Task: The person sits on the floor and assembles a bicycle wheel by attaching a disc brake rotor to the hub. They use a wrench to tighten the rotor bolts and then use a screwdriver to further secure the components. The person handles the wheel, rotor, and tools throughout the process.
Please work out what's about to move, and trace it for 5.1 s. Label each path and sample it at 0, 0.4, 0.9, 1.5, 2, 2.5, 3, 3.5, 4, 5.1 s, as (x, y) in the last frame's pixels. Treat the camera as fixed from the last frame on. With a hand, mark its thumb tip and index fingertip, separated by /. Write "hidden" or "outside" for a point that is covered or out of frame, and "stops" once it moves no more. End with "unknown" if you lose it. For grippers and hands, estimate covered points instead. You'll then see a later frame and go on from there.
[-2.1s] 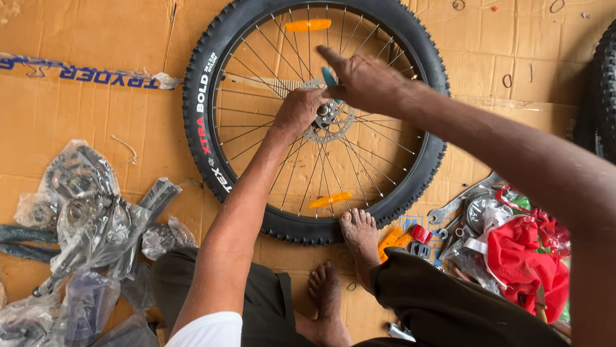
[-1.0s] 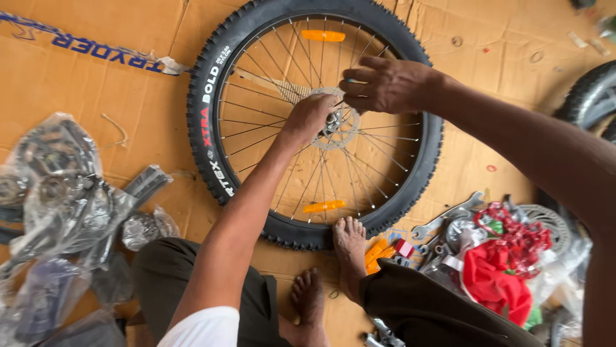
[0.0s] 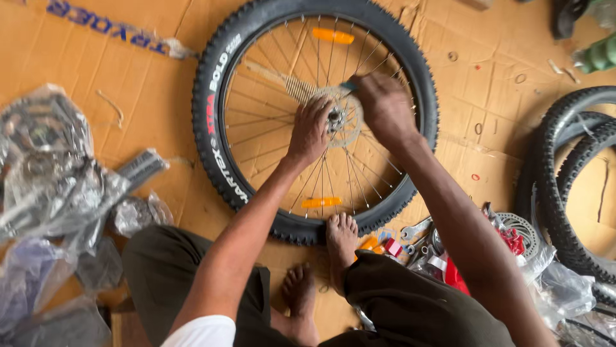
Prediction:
teal T-handle hex wrench: (348, 88) (351, 103) (356, 102) (346, 111) (349, 126) (348, 128) (351, 111) (355, 120) (356, 115) (338, 117)
left hand: (325, 125)/(328, 100) (323, 126)/(340, 110) (323, 123)/(341, 110) (337, 127)/(343, 123) (335, 122)/(342, 119) (336, 125)/(340, 121) (339, 125)/(342, 121) (337, 126)/(341, 122) (338, 129)/(342, 123) (334, 132)/(329, 118)
right hand: (356, 92)/(358, 85) (354, 108)/(358, 97) (360, 106)/(364, 96) (345, 123)/(349, 108) (350, 124)/(353, 89) (349, 132)/(354, 103) (354, 131)/(359, 97) (350, 134)/(347, 100) (355, 122)/(360, 98) (336, 106)/(345, 104)

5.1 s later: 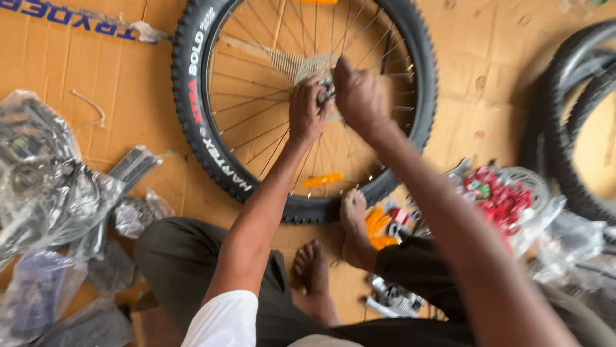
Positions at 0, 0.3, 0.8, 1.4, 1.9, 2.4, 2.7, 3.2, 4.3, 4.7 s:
teal T-handle hex wrench: (333, 92) (330, 93) (330, 95) (335, 97) (332, 94) (334, 81) (335, 80) (328, 61) (331, 69) (335, 65)
left hand: (329, 107)/(323, 94) (328, 104)/(324, 99) (332, 103)/(323, 88) (336, 106)/(318, 79) (325, 108)/(315, 74) (310, 103)/(320, 75) (307, 99)/(322, 72) (326, 79)/(322, 79) (324, 76)/(324, 73) (325, 71)/(321, 69)
right hand: (331, 80)/(340, 77) (342, 114)/(326, 88) (358, 97)/(360, 92) (352, 98)/(355, 96) (350, 102)/(344, 99) (348, 81)/(350, 84) (345, 80)/(347, 81) (324, 82)/(332, 46) (334, 71)/(336, 41) (332, 73)/(335, 39)

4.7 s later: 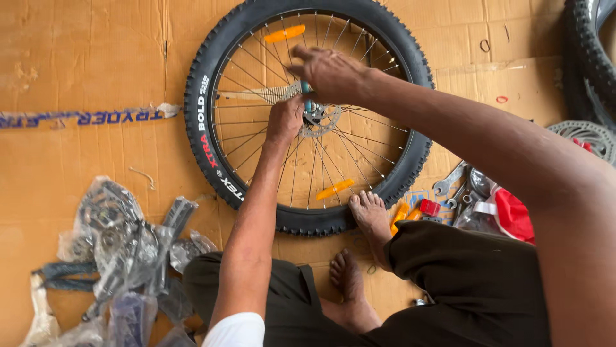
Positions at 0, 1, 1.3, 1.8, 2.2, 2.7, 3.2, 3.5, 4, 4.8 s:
teal T-handle hex wrench: (307, 93) (309, 96) (309, 94) (304, 98) (303, 100) (309, 103) (315, 106) (323, 112) (309, 120) (312, 126)
left hand: (306, 101)/(304, 100) (309, 101)/(307, 103) (309, 102)/(307, 104) (312, 106)/(310, 105) (313, 105)/(310, 106) (311, 106)/(311, 109) (317, 114)/(318, 114) (318, 121)/(319, 121) (303, 125)/(303, 116) (302, 136)/(299, 129)
right hand: (296, 100)/(292, 74) (305, 99)/(296, 74) (306, 103)/(293, 72) (306, 98)/(300, 75) (307, 103)/(302, 80) (303, 93)/(307, 83) (318, 119)/(317, 100) (310, 91)/(324, 95) (325, 117)/(326, 116) (326, 122)/(323, 126)

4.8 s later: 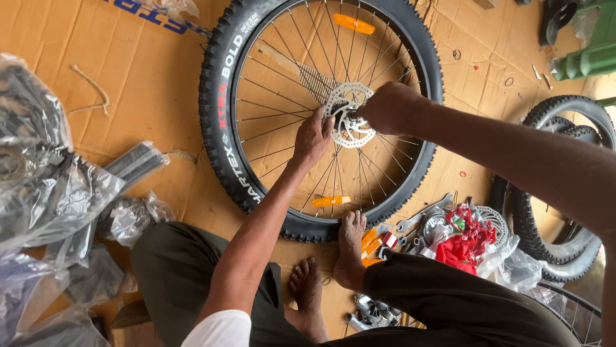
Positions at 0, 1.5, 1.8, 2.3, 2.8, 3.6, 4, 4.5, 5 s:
teal T-handle hex wrench: (354, 114) (372, 99) (374, 98) (366, 83) (376, 96) (382, 90) (380, 89) (376, 91) (381, 93)
left hand: (333, 117)/(329, 107) (344, 110)/(366, 93) (342, 108)/(366, 92) (362, 99)/(360, 98) (361, 98)/(362, 96) (364, 98)/(366, 92) (360, 96)/(365, 90) (363, 100)/(363, 92) (364, 99)/(363, 98)
right hand: (373, 116)/(365, 117) (390, 96)/(386, 99) (393, 96)/(388, 99) (365, 97)/(380, 83) (388, 96)/(393, 74) (390, 91)/(401, 62) (392, 91)/(400, 63) (397, 92)/(398, 73) (387, 100)/(394, 65)

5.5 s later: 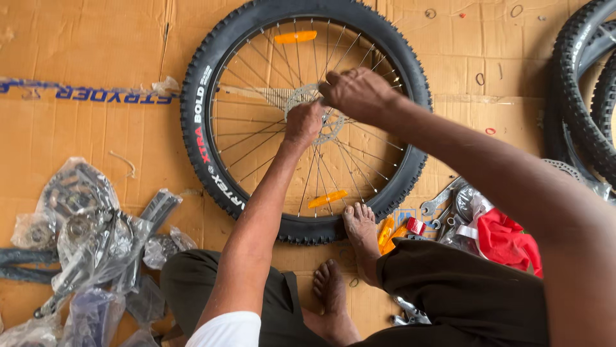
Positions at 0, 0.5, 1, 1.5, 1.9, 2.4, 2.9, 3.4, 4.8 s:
teal T-handle hex wrench: (323, 100) (334, 91) (338, 106) (331, 84) (328, 104) (330, 108) stops
left hand: (321, 106)/(324, 102) (325, 104)/(324, 103) (324, 107)/(325, 104) (329, 103)/(328, 103) (326, 109)/(327, 105) (338, 129)/(313, 96) (332, 119)/(327, 112) (336, 135)/(320, 104) (324, 121)/(324, 107)
right hand: (322, 99)/(315, 74) (349, 96)/(338, 91) (334, 111)/(325, 86) (327, 91)/(330, 64) (352, 100)/(332, 98) (346, 114)/(352, 112) (348, 114)/(351, 112) (343, 101)/(345, 103) (334, 110)/(341, 111)

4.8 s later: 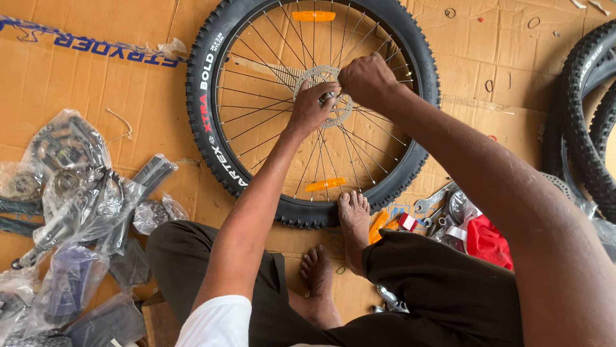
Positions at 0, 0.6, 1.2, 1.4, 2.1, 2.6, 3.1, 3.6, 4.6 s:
teal T-handle hex wrench: (340, 89) (350, 83) (353, 78) (351, 74) (350, 79) (350, 85) (351, 72) (360, 83) (345, 90)
left hand: (334, 98)/(336, 85) (343, 96)/(338, 96) (346, 91)/(338, 92) (345, 90)/(338, 90) (345, 92)/(340, 92) (346, 93)/(343, 92) (345, 91)/(348, 86) (350, 93)/(352, 91) (341, 97)/(340, 90)
right hand: (346, 86)/(353, 89) (346, 84)/(348, 59) (354, 83)/(350, 56) (353, 78)/(351, 57) (346, 81)/(347, 53) (348, 84)/(349, 62) (349, 89)/(355, 59) (346, 93)/(345, 56) (341, 98)/(354, 83)

